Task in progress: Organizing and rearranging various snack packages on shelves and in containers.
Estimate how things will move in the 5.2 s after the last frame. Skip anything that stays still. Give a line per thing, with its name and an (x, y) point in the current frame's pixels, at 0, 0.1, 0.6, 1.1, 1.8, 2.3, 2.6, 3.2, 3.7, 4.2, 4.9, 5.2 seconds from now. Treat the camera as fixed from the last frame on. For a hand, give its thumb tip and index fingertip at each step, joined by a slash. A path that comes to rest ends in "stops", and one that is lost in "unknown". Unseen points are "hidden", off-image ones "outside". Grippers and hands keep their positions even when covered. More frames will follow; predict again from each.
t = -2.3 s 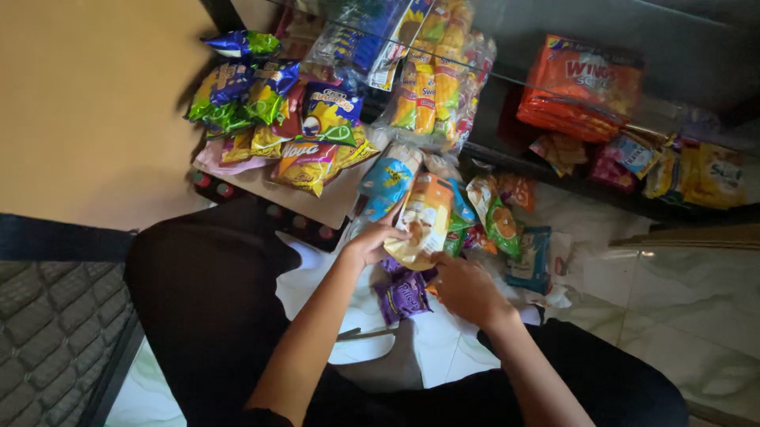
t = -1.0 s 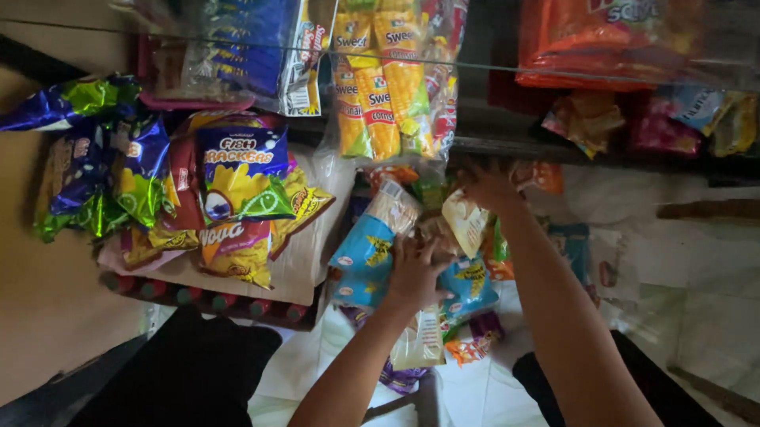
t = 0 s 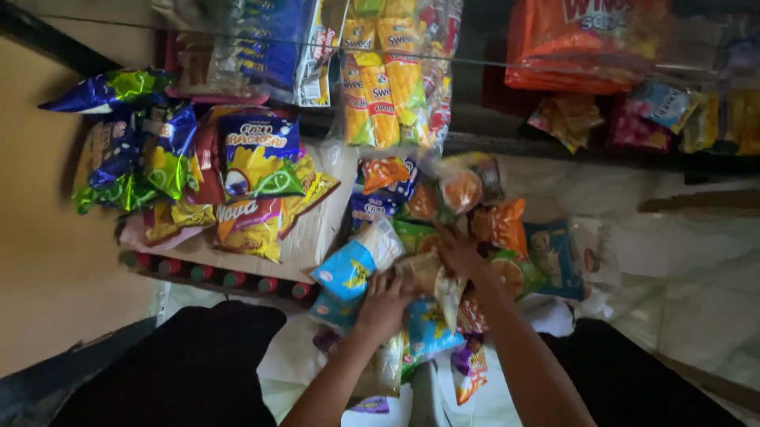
tan and white snack pack: (382, 365) (383, 368) (404, 381) stops
light blue snack bag: (356, 261) (354, 262) outside stops
light blue snack bag: (427, 329) (430, 332) outside stops
left hand: (405, 315)/(420, 292) (406, 306)/(416, 287) (363, 223)/(380, 182) outside (22, 55)/(50, 31) (423, 220)/(425, 204) (410, 186)/(419, 170) outside outside outside (324, 80)/outside (412, 248)/(351, 189)
right hand: (443, 251)/(439, 240) (449, 238)/(443, 220) (453, 204)/(438, 190) outside outside (455, 242)/(439, 233) (439, 216)/(426, 202) outside outside outside outside (432, 180)/(449, 106)

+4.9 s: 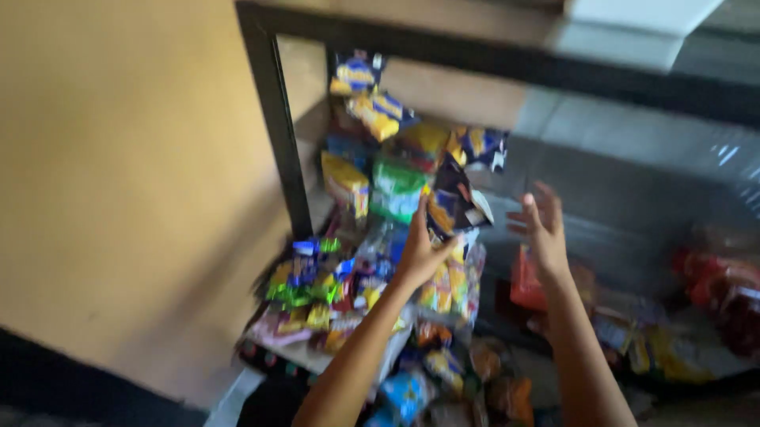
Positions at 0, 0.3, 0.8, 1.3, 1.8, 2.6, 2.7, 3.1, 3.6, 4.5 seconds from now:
navy Piattos chip bag: (451, 205) (458, 306) (389, 274) (372, 277) stops
navy Piattos chip bag: (477, 147) (477, 147) (477, 147) (477, 147) (477, 147) (482, 322) (484, 349) (460, 399) (440, 367) hidden
left hand: (460, 239)/(423, 195) (456, 339)/(442, 288) (383, 324)/(366, 295) (406, 246)/(411, 234) (425, 252)/(432, 245) (459, 329)/(471, 338) (464, 360)/(469, 361) (437, 409)/(448, 416) (410, 360)/(417, 364) (376, 225)/(374, 215)
right hand: (524, 204)/(542, 187) (471, 310)/(484, 278) (420, 291)/(426, 273) (440, 204)/(458, 138) (504, 211)/(490, 184) (551, 373)/(547, 344) (544, 367)/(552, 339) (501, 403)/(508, 375) (483, 420)/(475, 406) (396, 159)/(395, 150)

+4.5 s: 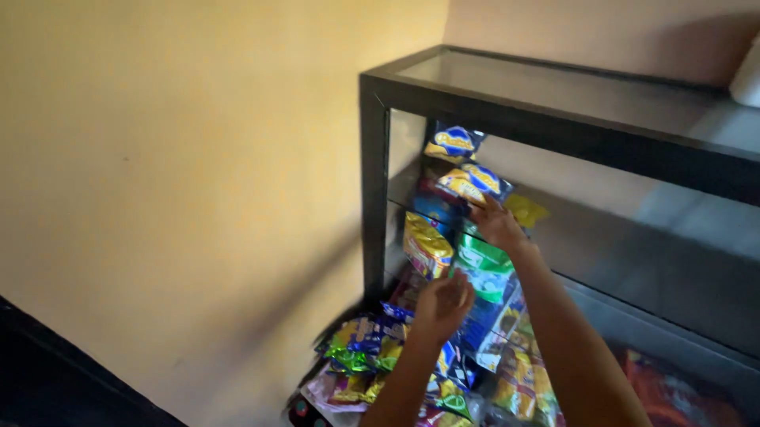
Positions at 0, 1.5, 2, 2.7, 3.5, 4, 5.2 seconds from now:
navy Piattos chip bag: (473, 183) outside outside stops
navy Piattos chip bag: (455, 142) (455, 142) (455, 142) (455, 142) (457, 209) outside outside
left hand: (448, 280)/(447, 270) outside (445, 391)/(445, 387) (444, 248)/(430, 226) (438, 236)/(389, 207) (552, 419)/(538, 383) outside/(453, 412)
right hand: (473, 217)/(473, 208) outside outside/(499, 422) (452, 181)/(446, 170) (488, 237)/(483, 216) outside outside

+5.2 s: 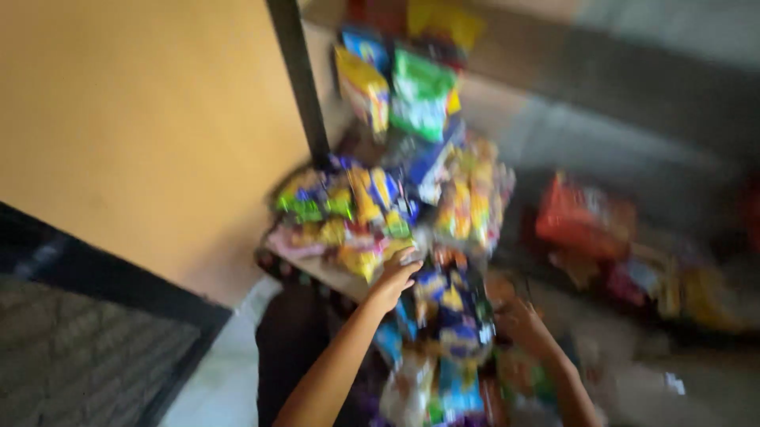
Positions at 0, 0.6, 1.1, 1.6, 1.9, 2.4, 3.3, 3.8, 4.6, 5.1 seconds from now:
green candy bag: (420, 95) (415, 81) (447, 205) (520, 333) (515, 338) (531, 355) hidden hidden (553, 347) (553, 347)
gold candy bag: (362, 88) (362, 88) (362, 88) (362, 88) (362, 88) (362, 88) (362, 88) (380, 104) (504, 285) (507, 339)
left hand: (420, 264)/(414, 249) (390, 156)/(395, 147) (443, 244)/(429, 201) (517, 341)/(508, 324) (510, 343)/(504, 333) (520, 359)/(517, 360) (416, 196)/(417, 170) (371, 176)/(373, 164) (482, 282)/(476, 261) (502, 325)/(493, 320)
right hand: (500, 327)/(497, 305) (450, 96)/(448, 82) (497, 201)/(488, 185) (557, 377)/(565, 343) (570, 372)/(576, 347) (554, 370)/(557, 348) (502, 253)/(489, 239) (388, 135)/(380, 117) (560, 272)/(547, 268) (545, 368)/(545, 341)

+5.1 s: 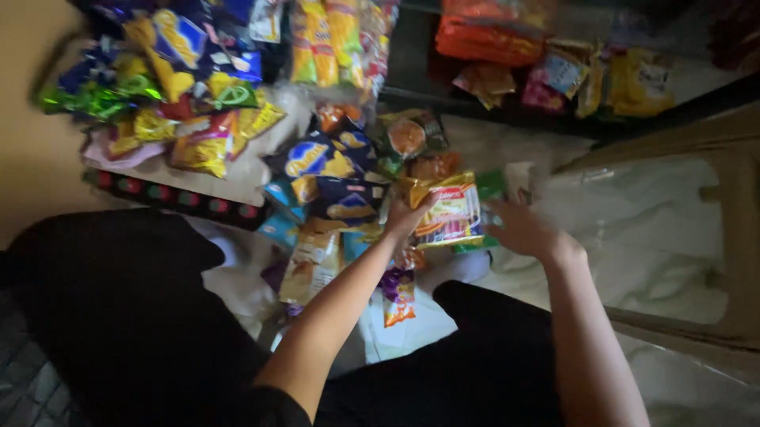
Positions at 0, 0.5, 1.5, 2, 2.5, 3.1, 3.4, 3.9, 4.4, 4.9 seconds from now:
gold candy bag: (444, 210) (455, 213) hidden hidden hidden hidden hidden (485, 213) hidden hidden
red Maxx candy bag: hidden hidden outside outside (316, 141) (338, 152) (350, 158) (374, 170) stops
dark blue Mentos bag: hidden hidden outside outside outside (364, 20) (364, 109) (436, 243) (498, 224) (508, 229)
left hand: (437, 196)/(429, 190) (427, 212)/(430, 198) (193, 76)/(191, 52) (240, 123)/(238, 105) (316, 101)/(318, 94) (342, 129)/(356, 117) (318, 117)/(356, 121) (409, 223)/(411, 220) (413, 234)/(415, 225) (327, 171)/(330, 165)
right hand: (485, 233)/(483, 203) (477, 224)/(475, 199) outside outside (394, 71)/(391, 54) (355, 88)/(355, 19) (370, 133)/(370, 112) (453, 245)/(459, 217) (495, 235)/(501, 230) (485, 184)/(484, 168)

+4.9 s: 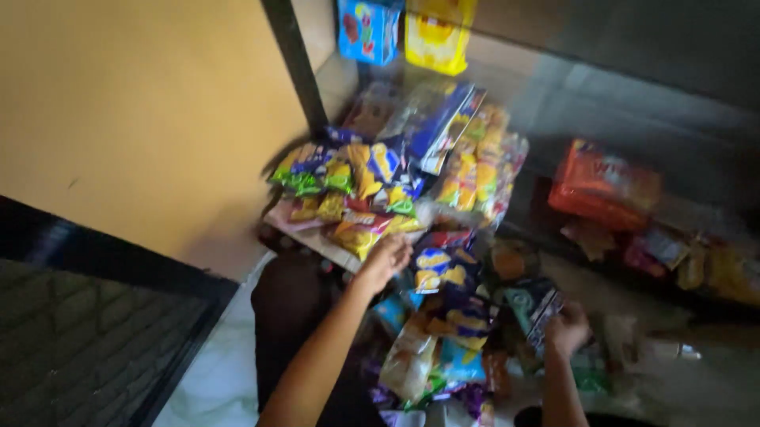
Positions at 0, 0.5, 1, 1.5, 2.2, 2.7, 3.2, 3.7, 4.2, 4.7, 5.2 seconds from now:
navy Piattos chip bag: (463, 317) (476, 286) (438, 258) (406, 246) (361, 313) hidden hidden hidden hidden hidden hidden
left hand: (398, 241)/(402, 237) (412, 285)/(414, 278) (431, 273)/(427, 271) (402, 272)/(373, 251) (490, 321)/(502, 309) outside outside outside unknown
right hand: (527, 290)/(527, 277) (492, 294)/(509, 288) (467, 275)/(474, 266) (435, 297)/(429, 274) (534, 317)/(532, 306) outside outside outside unknown

